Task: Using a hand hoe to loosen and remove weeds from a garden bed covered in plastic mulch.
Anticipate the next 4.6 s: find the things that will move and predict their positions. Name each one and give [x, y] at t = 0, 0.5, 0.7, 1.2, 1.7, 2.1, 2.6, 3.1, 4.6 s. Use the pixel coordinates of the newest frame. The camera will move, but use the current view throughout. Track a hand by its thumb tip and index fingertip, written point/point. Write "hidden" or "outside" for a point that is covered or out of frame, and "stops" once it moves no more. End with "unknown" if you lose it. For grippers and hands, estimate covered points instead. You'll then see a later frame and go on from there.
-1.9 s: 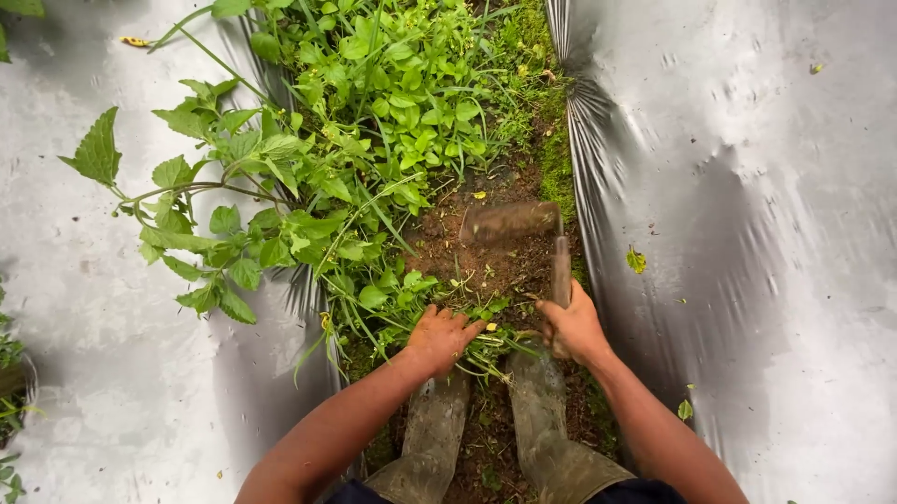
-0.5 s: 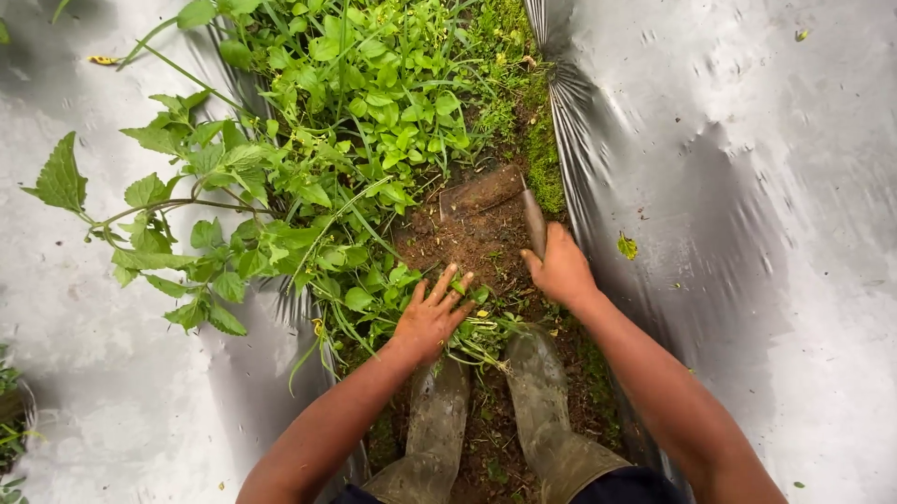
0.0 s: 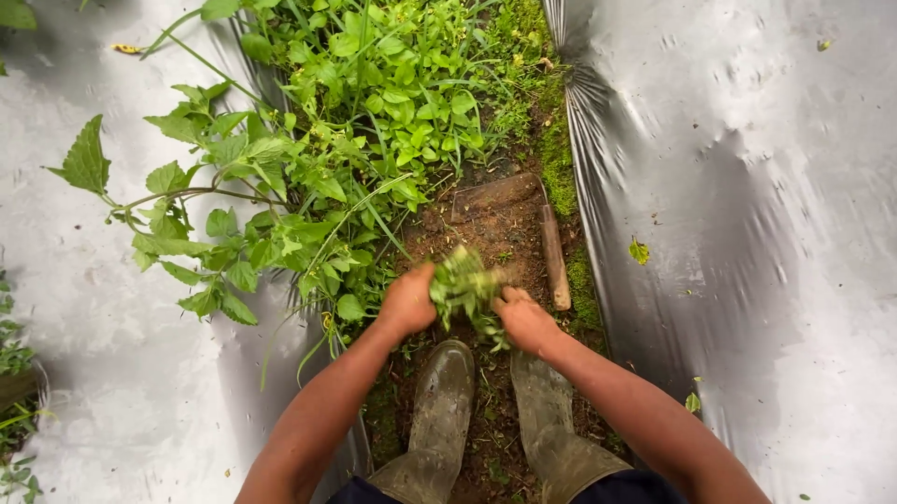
bunch of small leafy weeds with roots: [465, 290] [412, 246] [375, 231] [373, 232] [376, 232] [373, 231] [427, 234] [521, 259] hidden
left hand: [431, 310]/[437, 292] [418, 255]/[390, 234] [381, 249]/[350, 229] [377, 257]/[351, 235] [383, 259]/[363, 237] [381, 261]/[367, 241] [444, 253]/[415, 230] [533, 276]/[508, 258] [577, 411]/[553, 367]
right hand: [506, 323]/[498, 303] [469, 343]/[451, 306] [448, 329]/[413, 326] [439, 316]/[441, 316] [429, 337]/[421, 322] [428, 336]/[430, 333] [499, 274]/[498, 269] [524, 292]/[566, 249] unknown

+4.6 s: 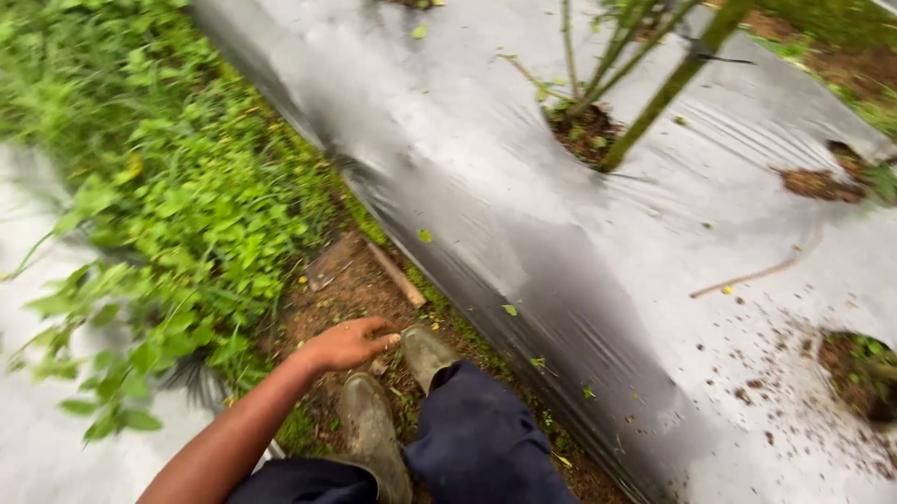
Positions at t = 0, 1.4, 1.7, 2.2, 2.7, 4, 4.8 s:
hand hoe with wooden handle: [370, 253] [376, 251] [370, 255] [377, 255] [376, 255] [251, 290] [266, 303]
tall weed with broad serrated leaves: [98, 336] [98, 336] [110, 345] [88, 327] [94, 327] [131, 406] [123, 403]
left hand: [400, 337]/[391, 329] [241, 388]/[244, 387] [262, 398]/[264, 406] [255, 359]/[257, 368] [266, 400]/[258, 394] [236, 379]/[213, 368] [255, 363]/[251, 366]

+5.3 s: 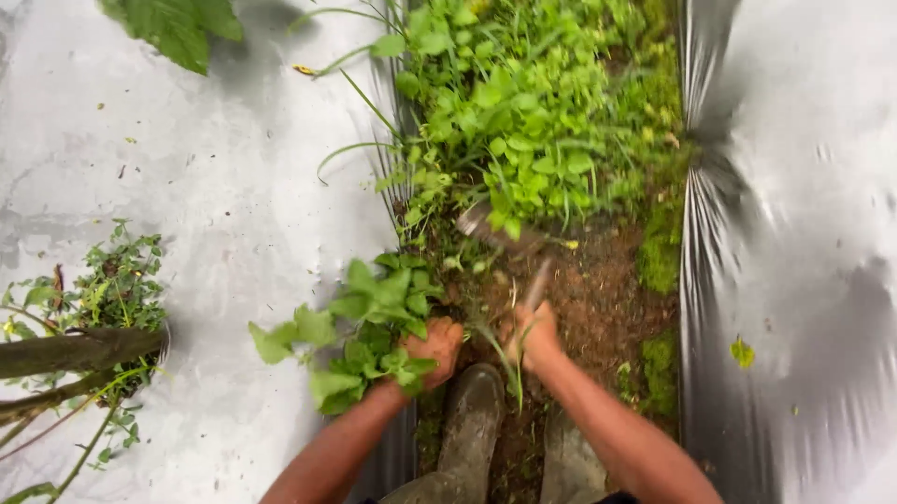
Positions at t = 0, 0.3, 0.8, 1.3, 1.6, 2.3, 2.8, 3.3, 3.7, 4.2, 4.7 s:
hand hoe with wooden handle: [541, 265] [579, 280] [641, 273] [641, 209] [639, 206] [632, 214] [614, 268] [606, 278] [610, 271] [647, 268] [658, 265]
tall weed with broad serrated leaves: [362, 333] [359, 338] [391, 277] [446, 241] [440, 226] [436, 229] [439, 239] [453, 240] [445, 256] [442, 255] [464, 250]
left hand: [457, 340]/[450, 339] [468, 362]/[460, 348] [489, 291]/[505, 271] [553, 250]/[590, 233] [557, 222]/[554, 223] [546, 226]/[538, 234] [550, 246]/[534, 256] [545, 285]/[574, 257] [530, 310]/[555, 275] [528, 301]/[546, 271] [528, 299]/[582, 282]
right hand: [513, 312]/[516, 308] [539, 319]/[548, 311] [587, 305]/[600, 301] [609, 251]/[623, 251] [606, 245]/[617, 248] [596, 259]/[606, 261] [585, 304]/[596, 305] [575, 321]/[587, 315] [583, 318]/[597, 313] [602, 313]/[610, 314] [615, 314]/[622, 316]

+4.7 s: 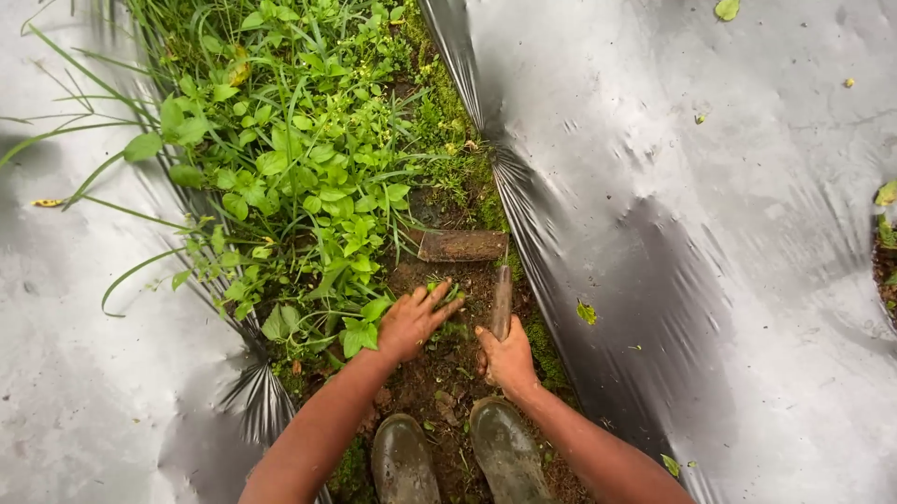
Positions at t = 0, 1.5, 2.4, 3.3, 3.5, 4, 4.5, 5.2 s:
hand hoe with wooden handle: [500, 269] [491, 258] [470, 277] [439, 241] [438, 234] [412, 255] [414, 263] [406, 272]
tall weed with broad serrated leaves: [325, 319] [305, 342] [298, 351] [298, 354] [299, 355] [301, 330] [306, 332] [291, 365]
left hand: [412, 337]/[454, 301] [392, 323]/[389, 324] [380, 326]/[377, 328] [371, 333]/[366, 333] [371, 334]/[365, 333] [334, 290]/[361, 266] [370, 299]/[366, 303] [341, 334]/[346, 346]
right hand: [480, 328]/[489, 326] [470, 317]/[481, 315] [453, 331]/[460, 329] [426, 299]/[434, 297] [423, 298]/[432, 295] [416, 313]/[425, 307] [422, 319]/[430, 310] [414, 327]/[423, 318]

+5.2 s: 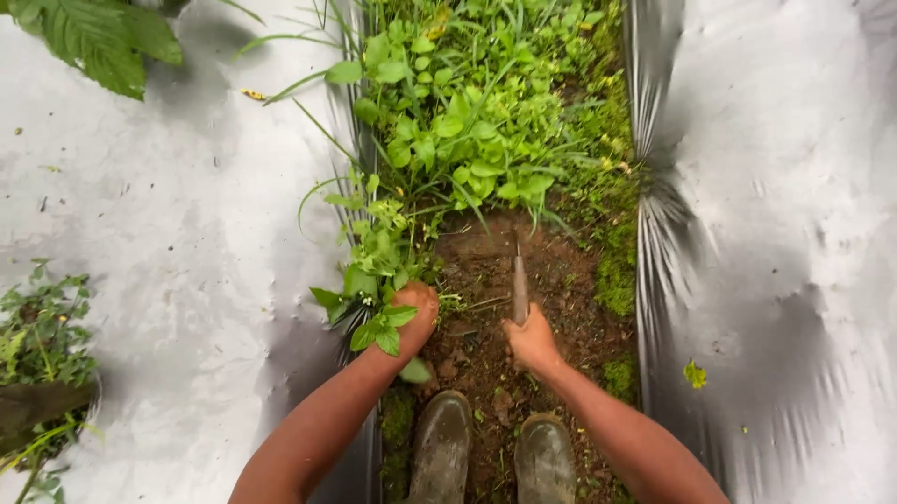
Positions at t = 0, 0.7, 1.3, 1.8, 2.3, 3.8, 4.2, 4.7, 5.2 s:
hand hoe with wooden handle: [516, 260] [520, 261] [510, 236] [489, 222] [481, 228] [486, 259] [490, 262] [495, 264] [496, 269]
tall weed with broad serrated leaves: [371, 305] [362, 314] [360, 316] [360, 328] [359, 319] [365, 294] [388, 257] [373, 253] [375, 264]
left hand: [424, 295]/[423, 307] [378, 322]/[405, 302] [369, 320]/[396, 296] [380, 330]/[403, 306] [370, 327]/[395, 310] [420, 284]/[438, 274] [435, 225]/[464, 219] [431, 253]/[457, 245] [401, 235]/[417, 216]
right hand: [506, 315]/[515, 309] [504, 309]/[512, 306] [478, 291]/[487, 288] [463, 267]/[471, 265] [457, 279]/[463, 277] [464, 314]/[471, 308] [466, 323]/[475, 316] [473, 327]/[482, 322] [477, 332]/[484, 326]

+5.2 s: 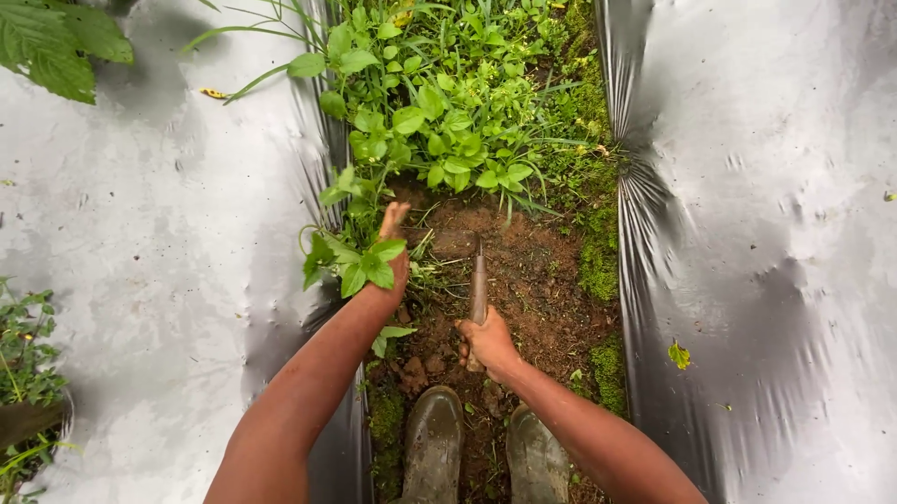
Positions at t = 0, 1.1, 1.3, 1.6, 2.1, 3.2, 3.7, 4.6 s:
hand hoe with wooden handle: [476, 260] [500, 240] [497, 243] [505, 237] [547, 240] [483, 184] [484, 184] [484, 205]
tall weed with broad serrated leaves: [357, 262] [365, 353] [359, 354] [302, 246] [349, 312] [343, 251] [351, 253] [363, 281]
left hand: [382, 231]/[398, 211] [436, 390]/[423, 366] [430, 388]/[417, 346] [381, 244]/[385, 222] [405, 318]/[410, 314] [395, 230]/[394, 222] [409, 229]/[400, 227] [413, 285]/[411, 286]
right hand: [460, 326]/[468, 319] [475, 303]/[485, 297] [476, 306]/[486, 301] [484, 300]/[494, 294] [511, 299]/[523, 293] [460, 245]/[470, 240] [456, 252]/[466, 246] [477, 263]/[484, 253]

